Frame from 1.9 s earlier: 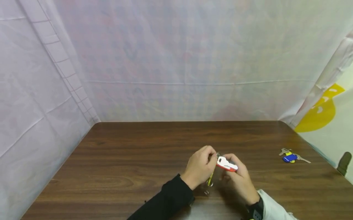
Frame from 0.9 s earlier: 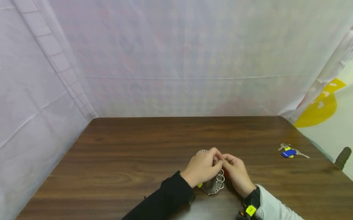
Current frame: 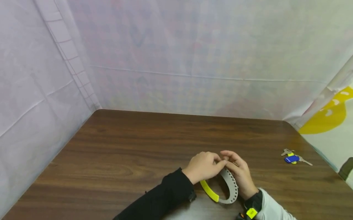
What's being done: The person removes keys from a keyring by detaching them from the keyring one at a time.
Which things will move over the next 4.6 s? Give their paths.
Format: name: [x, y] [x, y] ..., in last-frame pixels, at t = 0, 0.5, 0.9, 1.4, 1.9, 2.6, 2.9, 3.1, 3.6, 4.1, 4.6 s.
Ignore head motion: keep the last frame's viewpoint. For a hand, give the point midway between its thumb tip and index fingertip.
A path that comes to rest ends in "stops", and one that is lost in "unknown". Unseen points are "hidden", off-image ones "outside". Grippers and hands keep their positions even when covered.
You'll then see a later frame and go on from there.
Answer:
metal key organizer ring with yellow handle: [217, 182] [215, 177] [217, 177] [213, 177] [209, 178] stops
left hand: [224, 163] [222, 157] [218, 156] [219, 159] [216, 161] stops

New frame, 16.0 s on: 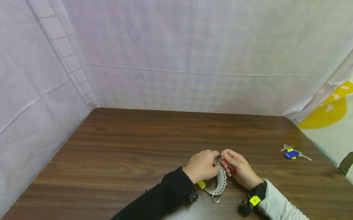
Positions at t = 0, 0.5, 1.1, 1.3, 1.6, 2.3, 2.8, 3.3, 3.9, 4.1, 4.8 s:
metal key organizer ring with yellow handle: [211, 176] [212, 176] [213, 179] [214, 178] [214, 179] [218, 182] [220, 183] [220, 183] stops
left hand: [217, 161] [219, 160] [218, 160] [219, 160] [219, 161] [220, 165] [220, 165] [220, 165] [224, 163] [223, 165] [220, 162]

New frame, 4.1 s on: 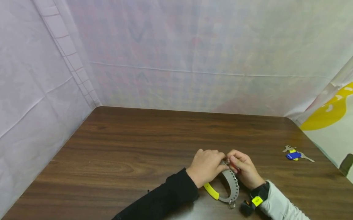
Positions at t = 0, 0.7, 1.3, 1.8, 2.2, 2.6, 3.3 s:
key with red tag: [232, 165] [234, 164] [238, 156] [249, 147] [253, 146] [255, 146] [267, 145]
right hand: [227, 158] [228, 160] [230, 146] [241, 144] [244, 144] [248, 143] [257, 142]

